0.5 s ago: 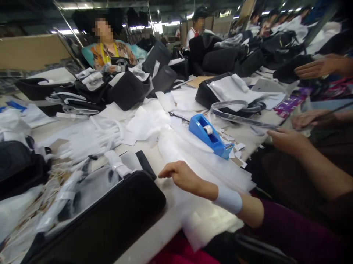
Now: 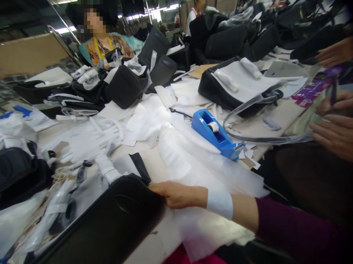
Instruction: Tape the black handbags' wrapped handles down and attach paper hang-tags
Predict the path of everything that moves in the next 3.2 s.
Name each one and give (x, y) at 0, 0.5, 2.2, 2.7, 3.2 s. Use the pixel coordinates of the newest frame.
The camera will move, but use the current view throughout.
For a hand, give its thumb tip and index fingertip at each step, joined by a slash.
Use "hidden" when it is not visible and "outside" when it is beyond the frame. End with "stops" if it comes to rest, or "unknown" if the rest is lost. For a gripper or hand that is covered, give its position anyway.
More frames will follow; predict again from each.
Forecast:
black handbag with white-wrapped handles: (99, 219) (104, 225) (90, 222) (88, 216) (87, 216)
right hand: (166, 199)/(143, 206) (163, 196)/(148, 205) (116, 149)/(117, 152) (117, 143)/(119, 145) (125, 148)/(128, 150)

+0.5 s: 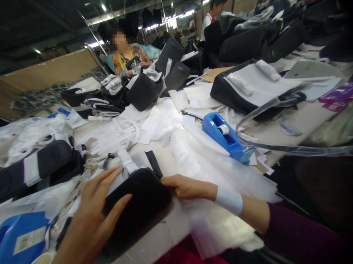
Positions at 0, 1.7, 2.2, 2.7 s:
black handbag with white-wrapped handles: (124, 205) (113, 203) (112, 198) (111, 198)
right hand: (172, 190)/(159, 196) (133, 145)/(134, 149) (135, 141)/(136, 142) (141, 146)/(144, 147)

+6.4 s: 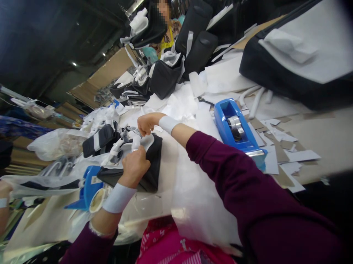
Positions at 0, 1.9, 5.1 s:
black handbag with white-wrapped handles: (132, 163) (126, 170) (117, 182)
left hand: (142, 162)/(142, 155) (143, 164)/(149, 157) (102, 187)/(113, 180)

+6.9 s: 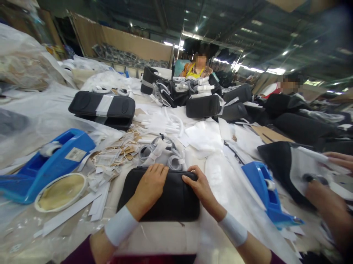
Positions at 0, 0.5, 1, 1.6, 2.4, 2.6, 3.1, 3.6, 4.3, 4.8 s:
curved white foam strip: (180, 122) (180, 122) (180, 122) (180, 122) (180, 122) (180, 122) (180, 122) (195, 115) hidden hidden
left hand: (160, 178)/(168, 172) (160, 179)/(167, 170) (160, 181)/(167, 171) (157, 178)/(166, 169) (159, 178)/(166, 172) (162, 179)/(166, 175) (163, 186)/(166, 172) (166, 183)/(169, 174) (168, 186)/(173, 173) (169, 186)/(173, 174)
right hand: (185, 178)/(188, 175) (150, 159)/(143, 157) (149, 151)/(141, 156) (142, 156)/(136, 156) (170, 175)/(164, 173) (170, 180)/(163, 175) (186, 126)/(185, 123) (192, 120)/(192, 122) (201, 181)/(205, 186) (192, 176)/(197, 178)

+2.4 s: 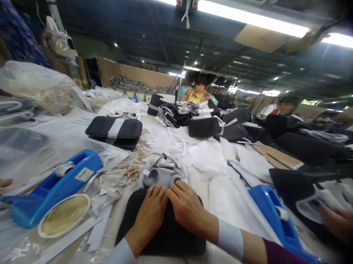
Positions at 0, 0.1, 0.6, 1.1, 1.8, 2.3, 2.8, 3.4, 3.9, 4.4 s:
black handbag with white-wrapped handles: (161, 209) (162, 208) (164, 203) (161, 211) (163, 209) (164, 210) (165, 210) (166, 211) (169, 212) (165, 210)
curved white foam strip: (182, 141) (182, 141) (182, 141) (198, 136) hidden hidden hidden hidden hidden hidden
left hand: (163, 200)/(170, 194) (165, 201)/(169, 197) (166, 210)/(169, 194) (170, 206)/(173, 196) (171, 209)/(177, 194) (173, 209)/(177, 196) (173, 210)/(176, 195) (174, 213)/(175, 200) (174, 216)/(175, 201) (175, 198)/(169, 197)
right hand: (174, 197)/(167, 195) (174, 203)/(167, 197) (190, 145)/(189, 143) (195, 140)/(195, 142) (206, 205)/(211, 211) (196, 199)/(202, 202) (200, 203)/(194, 204) (204, 208)/(202, 208) (196, 204)/(199, 209) (194, 201)/(195, 188)

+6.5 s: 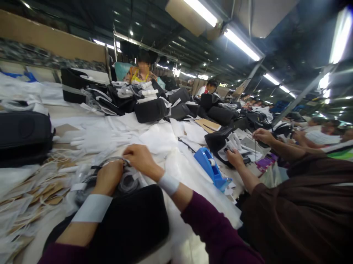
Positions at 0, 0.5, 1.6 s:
right hand: (127, 157)/(121, 157) (178, 184)/(181, 176) (196, 263)/outside

